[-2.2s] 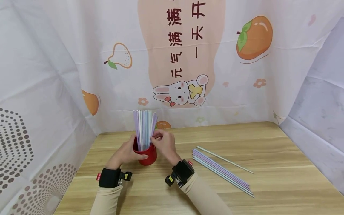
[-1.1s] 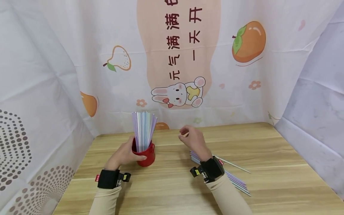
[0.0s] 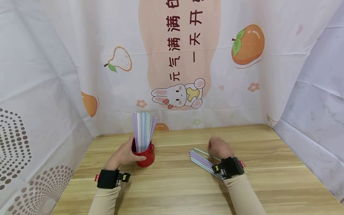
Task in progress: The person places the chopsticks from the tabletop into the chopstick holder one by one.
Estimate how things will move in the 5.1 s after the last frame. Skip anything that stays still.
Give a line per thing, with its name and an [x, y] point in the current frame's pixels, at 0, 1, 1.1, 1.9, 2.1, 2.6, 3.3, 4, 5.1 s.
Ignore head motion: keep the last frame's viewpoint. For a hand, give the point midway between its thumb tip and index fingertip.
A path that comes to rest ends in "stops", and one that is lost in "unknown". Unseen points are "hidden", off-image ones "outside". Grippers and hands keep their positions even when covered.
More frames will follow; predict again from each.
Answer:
pale green chopstick: [219, 159] [219, 158] [219, 158] [209, 140] [206, 136] [192, 125] [172, 121] [157, 121] [144, 132]
right hand: [215, 154] [218, 157] [217, 156] [210, 140] [207, 135] [195, 127] [174, 121] [160, 120] [145, 135]

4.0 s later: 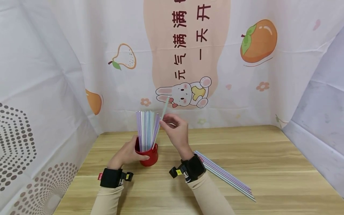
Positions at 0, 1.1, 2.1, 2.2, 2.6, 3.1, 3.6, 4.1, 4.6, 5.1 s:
pale green chopstick: [161, 121] [148, 132] hidden hidden hidden hidden hidden hidden hidden hidden
light blue chopstick: [223, 168] [223, 168] [223, 168] [223, 168] [223, 168] [223, 168] [223, 168] [219, 165] [218, 162] [211, 148]
right hand: [164, 119] [149, 135] [155, 138] [157, 140] [182, 150] [213, 157] [218, 161] [218, 160] [220, 161] [213, 150]

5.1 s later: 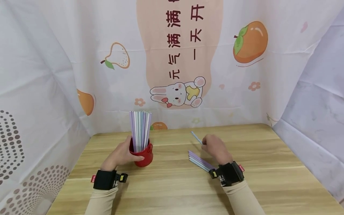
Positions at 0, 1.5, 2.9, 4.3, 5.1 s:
light blue chopstick: [206, 147] [171, 125] [146, 128] [140, 132] hidden
right hand: [207, 149] [172, 121] [147, 126] [140, 137] [153, 142]

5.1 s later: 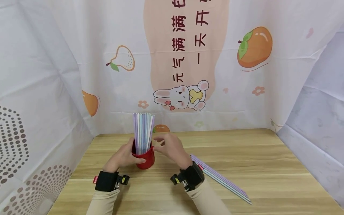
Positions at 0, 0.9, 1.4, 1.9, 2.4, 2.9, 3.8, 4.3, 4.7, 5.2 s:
purple chopstick: [218, 173] [218, 173] [218, 173] [216, 171] [217, 168] [213, 161] [194, 142] [183, 133] [170, 130] [160, 124]
right hand: [156, 144] [208, 159] [215, 164] [215, 164] [216, 166] [209, 159] [194, 141] [183, 133] [173, 126] [164, 121]

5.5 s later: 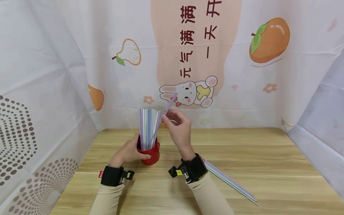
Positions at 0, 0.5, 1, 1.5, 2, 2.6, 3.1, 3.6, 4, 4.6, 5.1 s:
purple chopstick: [163, 118] [150, 130] [146, 131] hidden hidden hidden hidden hidden hidden hidden hidden
purple chopstick: [225, 176] [225, 176] [225, 176] [225, 176] [225, 176] [225, 176] [225, 176] [231, 176] [232, 173] [233, 173] [228, 161]
right hand: [166, 115] [150, 128] [147, 135] [151, 136] [182, 141] [208, 154] [217, 163] [221, 166] [223, 168] [221, 166] [216, 154]

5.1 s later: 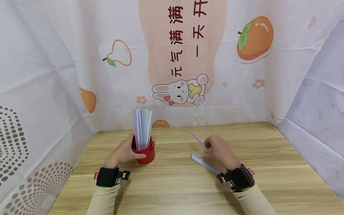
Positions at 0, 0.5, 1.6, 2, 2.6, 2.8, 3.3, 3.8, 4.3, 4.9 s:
purple chopstick: [212, 153] [205, 148] [170, 125] [155, 115] [145, 124] [144, 127] [143, 129] hidden hidden hidden
right hand: [209, 150] [203, 144] [177, 125] [162, 116] [148, 124] [147, 128] [145, 133] [147, 134] [164, 136] [200, 153]

